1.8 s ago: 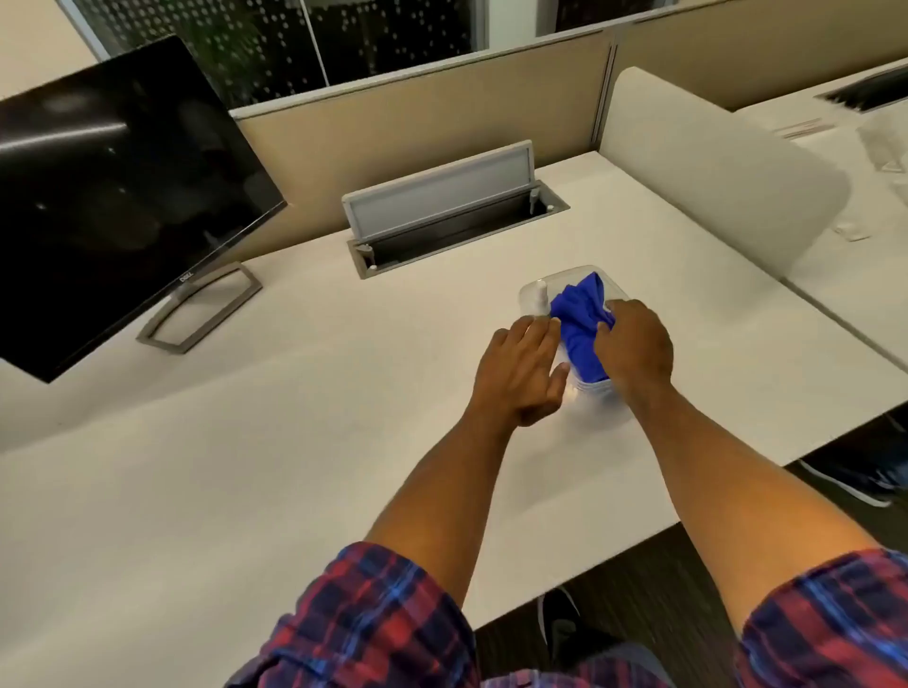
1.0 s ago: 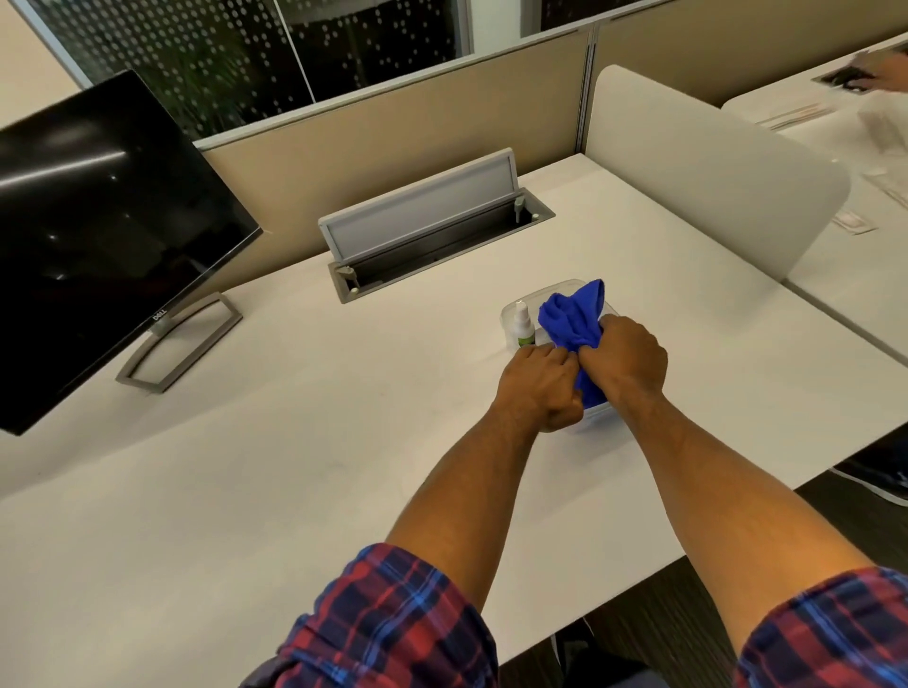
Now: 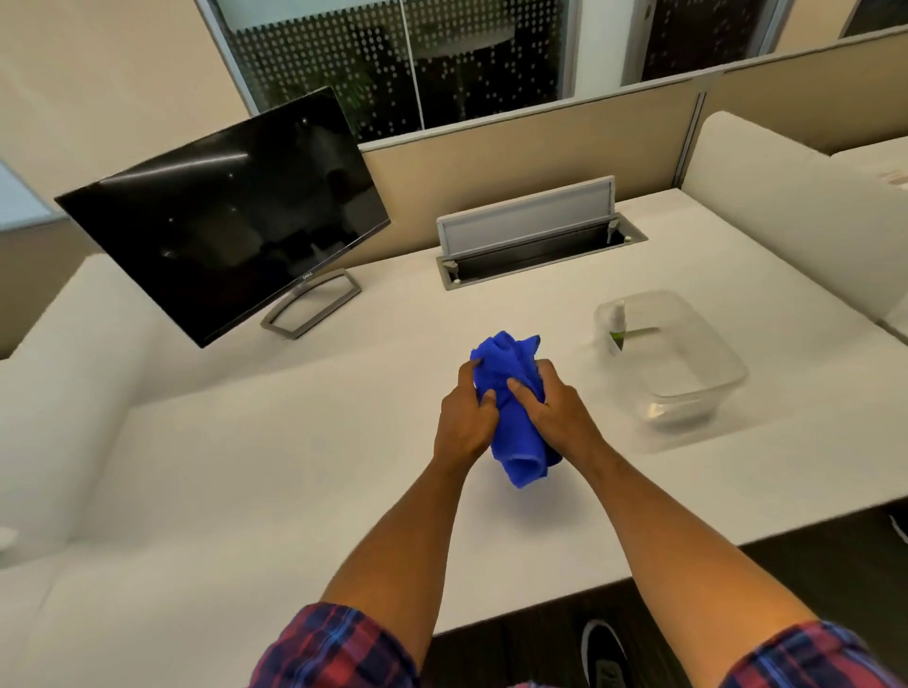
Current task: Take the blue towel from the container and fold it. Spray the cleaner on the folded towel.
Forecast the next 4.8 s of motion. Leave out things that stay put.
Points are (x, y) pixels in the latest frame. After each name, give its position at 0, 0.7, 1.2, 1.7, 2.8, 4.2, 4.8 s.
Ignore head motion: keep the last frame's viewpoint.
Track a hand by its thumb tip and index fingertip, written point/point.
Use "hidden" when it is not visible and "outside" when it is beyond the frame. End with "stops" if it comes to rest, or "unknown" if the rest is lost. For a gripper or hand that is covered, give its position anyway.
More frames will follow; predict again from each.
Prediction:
blue towel: (514, 409) (488, 453) (496, 459) stops
small white spray bottle: (617, 328) (617, 328) (617, 328) (621, 322) (551, 322) (489, 409) (469, 408)
small clear bottle cap: (619, 308) (619, 308) (619, 308) (621, 309) (556, 308) hidden (548, 406)
left hand: (487, 388)/(481, 359) (484, 451)/(461, 416) (514, 470)/(480, 415) (538, 353)/(531, 340) (553, 329)/(551, 309) (485, 404)/(472, 435) (465, 406)/(466, 427)
right hand: (512, 379)/(525, 385) (483, 427)/(490, 396) (492, 417)/(497, 398) (615, 310)/(633, 306) (549, 309)/(549, 320) (513, 360)/(522, 390) (540, 415)/(550, 412)

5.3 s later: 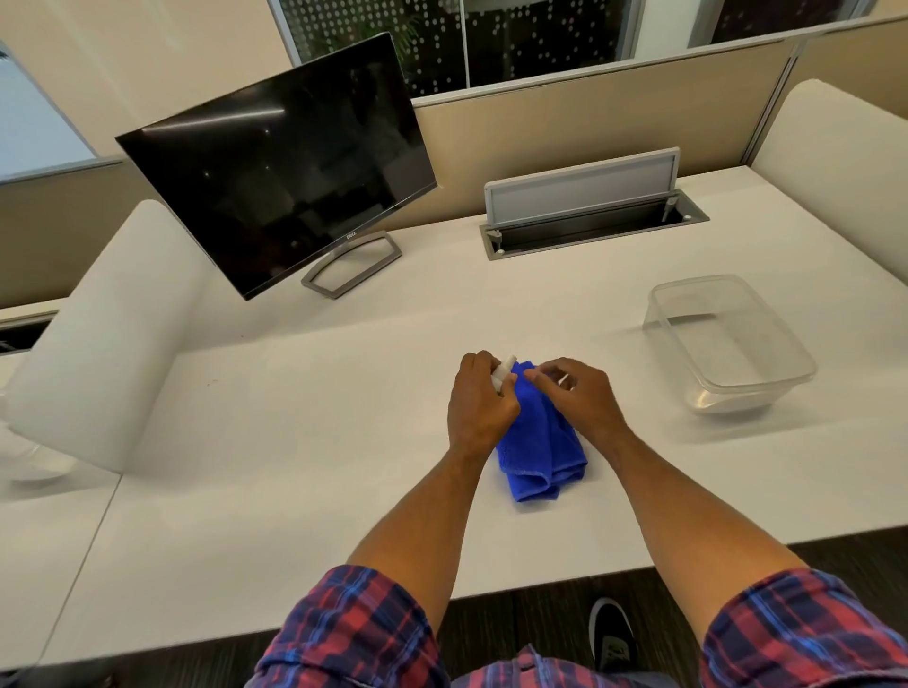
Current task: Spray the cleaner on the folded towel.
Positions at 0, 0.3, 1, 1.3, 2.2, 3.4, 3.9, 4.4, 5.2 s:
small white spray bottle: (499, 377) (503, 380) (506, 367) (523, 374) (523, 396) hidden hidden (498, 382) (523, 388)
left hand: (509, 377)/(499, 378) (505, 381)/(500, 381) (517, 377)/(510, 378) (524, 387)/(506, 376) (524, 459)/(492, 393) (524, 461)/(484, 387) stops
right hand: (529, 373)/(532, 376) (508, 369)/(507, 370) (510, 360)/(517, 335) (521, 354)/(530, 326) (525, 401)/(506, 365) (524, 397)/(490, 371) (524, 381)/(498, 361) (508, 391)/(477, 376) (523, 405)/(492, 388)

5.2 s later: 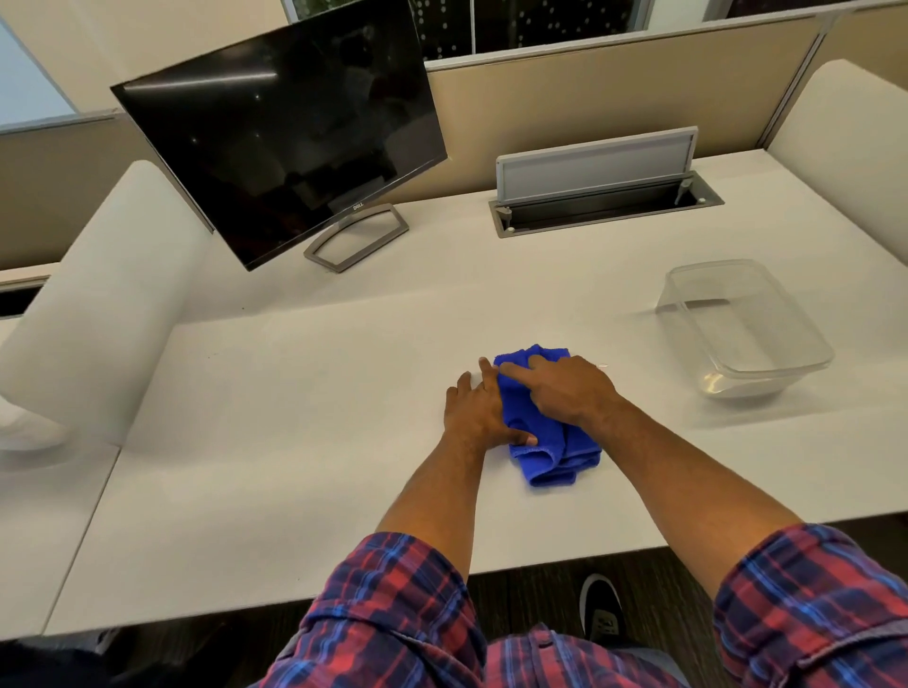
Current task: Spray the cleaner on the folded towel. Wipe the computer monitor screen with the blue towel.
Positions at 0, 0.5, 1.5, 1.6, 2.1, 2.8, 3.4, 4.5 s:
blue towel: (546, 421) (547, 419) (550, 414) (550, 415) (549, 415) (541, 417) (531, 399) (322, 263)
small white spray bottle: (536, 369) (552, 373) (635, 370) (638, 371) (634, 379) (634, 379) (634, 379) hidden
left hand: (535, 441)/(492, 361) (537, 443)/(492, 362) (538, 441)/(490, 363) (538, 442)/(490, 363) (539, 442)/(492, 363) (517, 398)/(500, 365) (490, 376)/(502, 353) (313, 238)/(317, 224)
right hand: (536, 386)/(504, 368) (564, 375)/(537, 352) (604, 370)/(655, 324) (606, 372)/(659, 329) (605, 389)/(636, 380) (519, 389)/(520, 375) (510, 356)/(525, 341) (323, 217)/(327, 231)

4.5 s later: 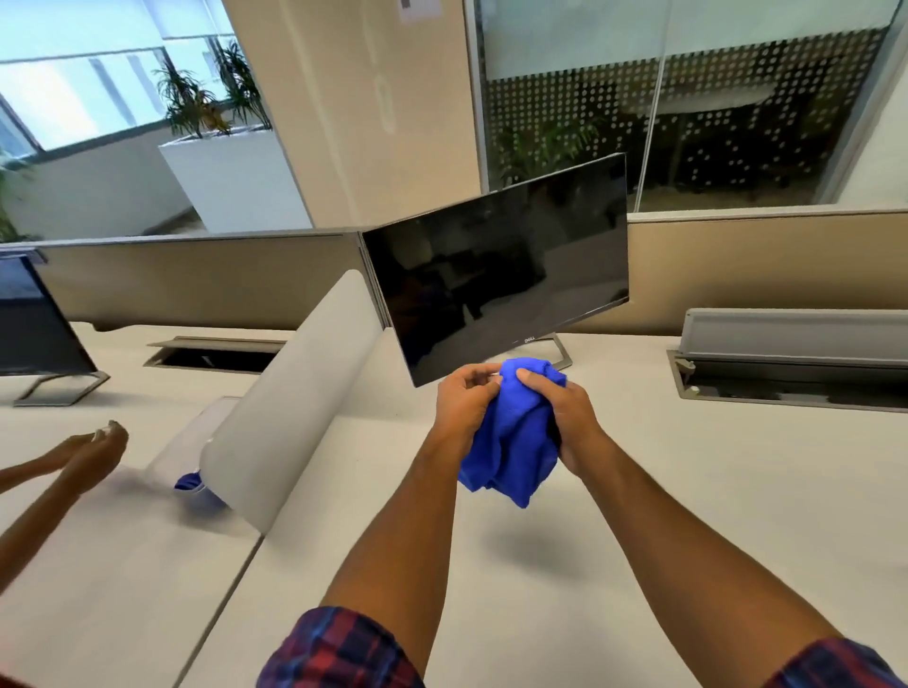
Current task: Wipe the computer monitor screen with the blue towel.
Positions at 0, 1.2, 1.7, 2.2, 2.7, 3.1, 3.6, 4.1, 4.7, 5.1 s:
blue towel: (512, 431) (441, 300) (423, 285) (432, 282) (451, 281) (446, 279) (463, 278) (479, 271) (505, 260) (497, 255)
left hand: (497, 386)/(503, 373) (374, 256)/(366, 213) (377, 250)/(380, 223) (373, 243)/(386, 225) (370, 236)/(384, 226) (372, 236)/(384, 226) (409, 262)/(392, 234) (445, 246)/(431, 209) (451, 254)/(431, 214) (454, 257)/(431, 216)
right hand: (519, 376)/(513, 384) (438, 260)/(451, 246) (418, 251)/(415, 222) (404, 262)/(406, 239) (424, 261)/(420, 229) (422, 256)/(419, 222) (443, 250)/(435, 217) (458, 248)/(448, 215) (499, 229)/(492, 196) (485, 222)/(480, 194)

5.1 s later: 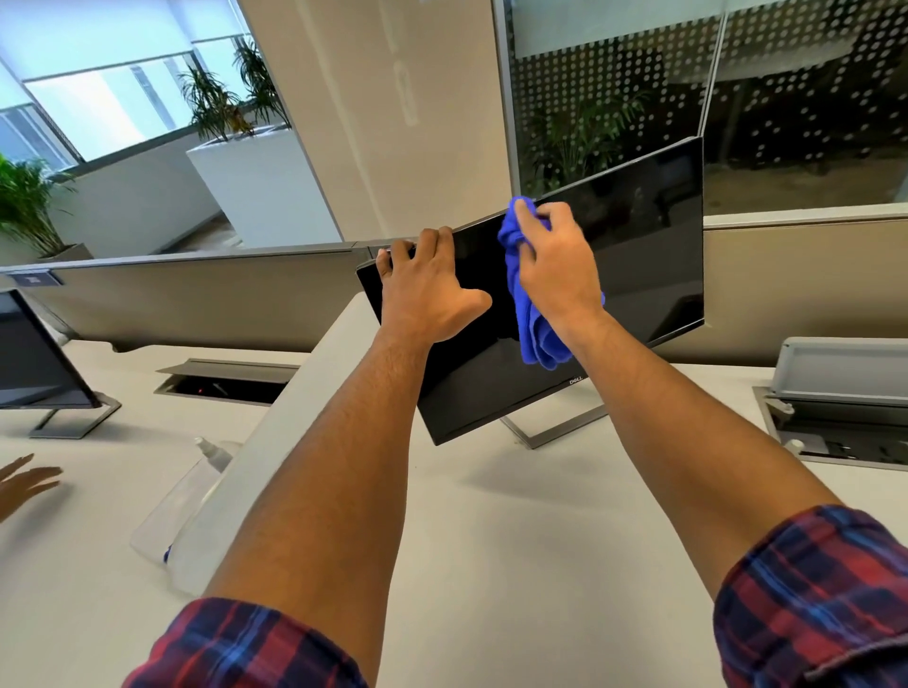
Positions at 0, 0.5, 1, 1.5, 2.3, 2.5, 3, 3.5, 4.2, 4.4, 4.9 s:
blue towel: (536, 287) (549, 305) (566, 289) (592, 275) (612, 272) (613, 267) (629, 261) (644, 246) (668, 228) (674, 241) (689, 228)
left hand: (479, 298)/(448, 241) (480, 299)/(447, 239) (480, 301)/(448, 238) (485, 297)/(457, 235) (548, 269)/(527, 214) (550, 252)/(531, 228) (549, 263)/(534, 226) (555, 262)/(531, 237) (558, 261)/(524, 222) (557, 263)/(524, 218) (560, 264)/(524, 212)
right hand: (519, 245)/(513, 208) (523, 266)/(505, 237) (567, 235)/(555, 203) (602, 229)/(601, 186) (608, 248)/(588, 207) (614, 246)/(595, 202) (642, 228)/(631, 186) (651, 217)/(647, 171) (669, 201)/(654, 160) (689, 199)/(683, 163) (698, 202)/(682, 160)

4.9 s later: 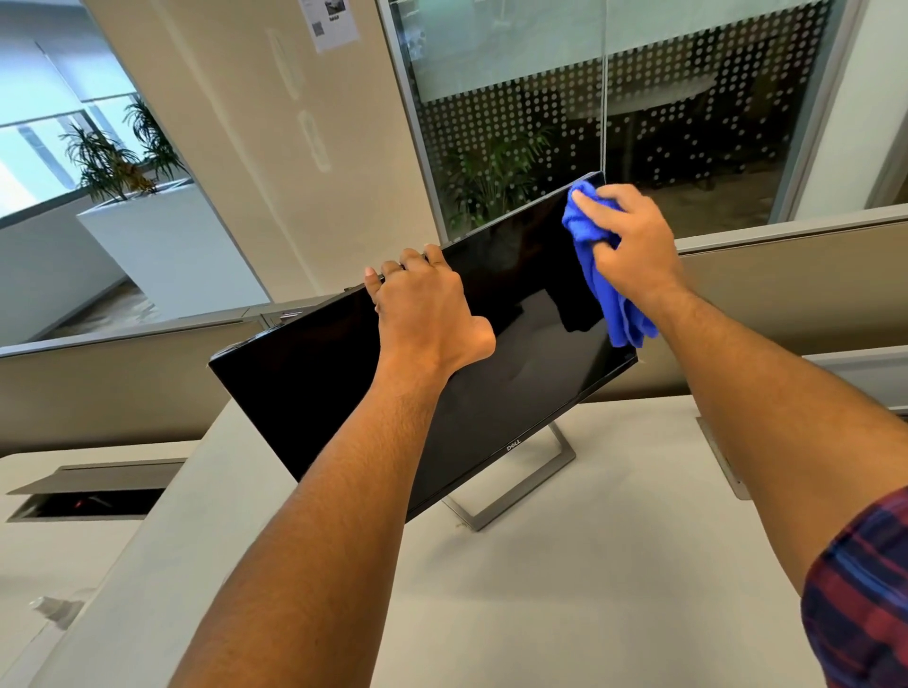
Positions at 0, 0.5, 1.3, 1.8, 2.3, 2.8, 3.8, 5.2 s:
blue towel: (604, 267) (603, 276) (551, 322) (505, 340) (491, 364) (445, 398) (390, 423) (404, 446)
left hand: (469, 326)/(420, 269) (467, 324)/(419, 263) (467, 320)/(419, 260) (467, 330)/(419, 262) (401, 358)/(383, 272) (276, 419)/(247, 325) (187, 347)/(248, 348) (247, 446)/(247, 338)
right hand: (608, 238)/(584, 196) (600, 237)/(584, 195) (543, 284)/(534, 245) (504, 302)/(505, 253) (487, 313)/(482, 269) (418, 360)/(399, 312) (336, 429)/(292, 398) (387, 389)/(391, 369)

